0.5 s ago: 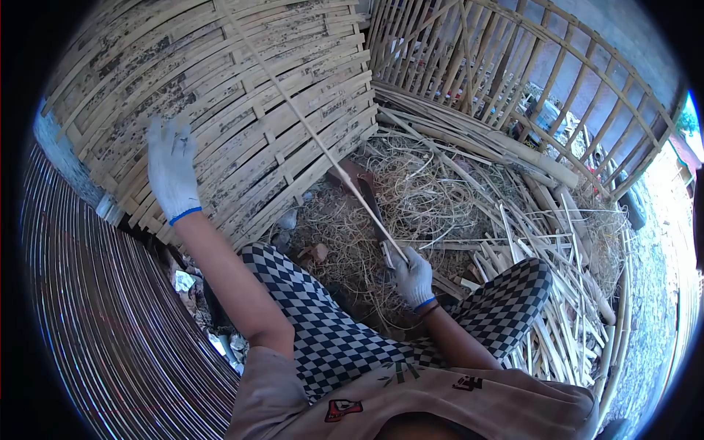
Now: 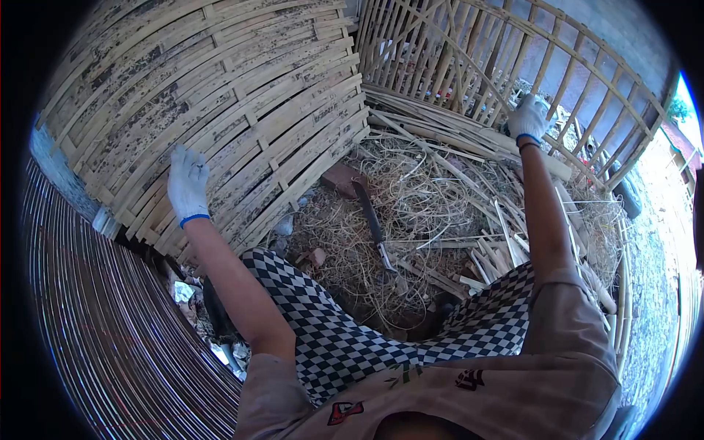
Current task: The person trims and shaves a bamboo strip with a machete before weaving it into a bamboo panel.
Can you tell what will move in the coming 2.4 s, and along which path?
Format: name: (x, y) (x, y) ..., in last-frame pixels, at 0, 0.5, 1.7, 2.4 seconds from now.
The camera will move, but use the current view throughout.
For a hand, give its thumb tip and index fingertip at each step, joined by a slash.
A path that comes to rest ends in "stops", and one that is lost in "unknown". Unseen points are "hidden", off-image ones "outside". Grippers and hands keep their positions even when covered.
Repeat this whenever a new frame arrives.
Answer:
left hand: (172, 152)/(183, 147) (187, 161)/(196, 157) (208, 146)/(214, 145) (211, 146)/(218, 144)
right hand: (514, 109)/(530, 101) (500, 258)/(514, 250) (511, 263)/(506, 248) (521, 252)/(522, 242)

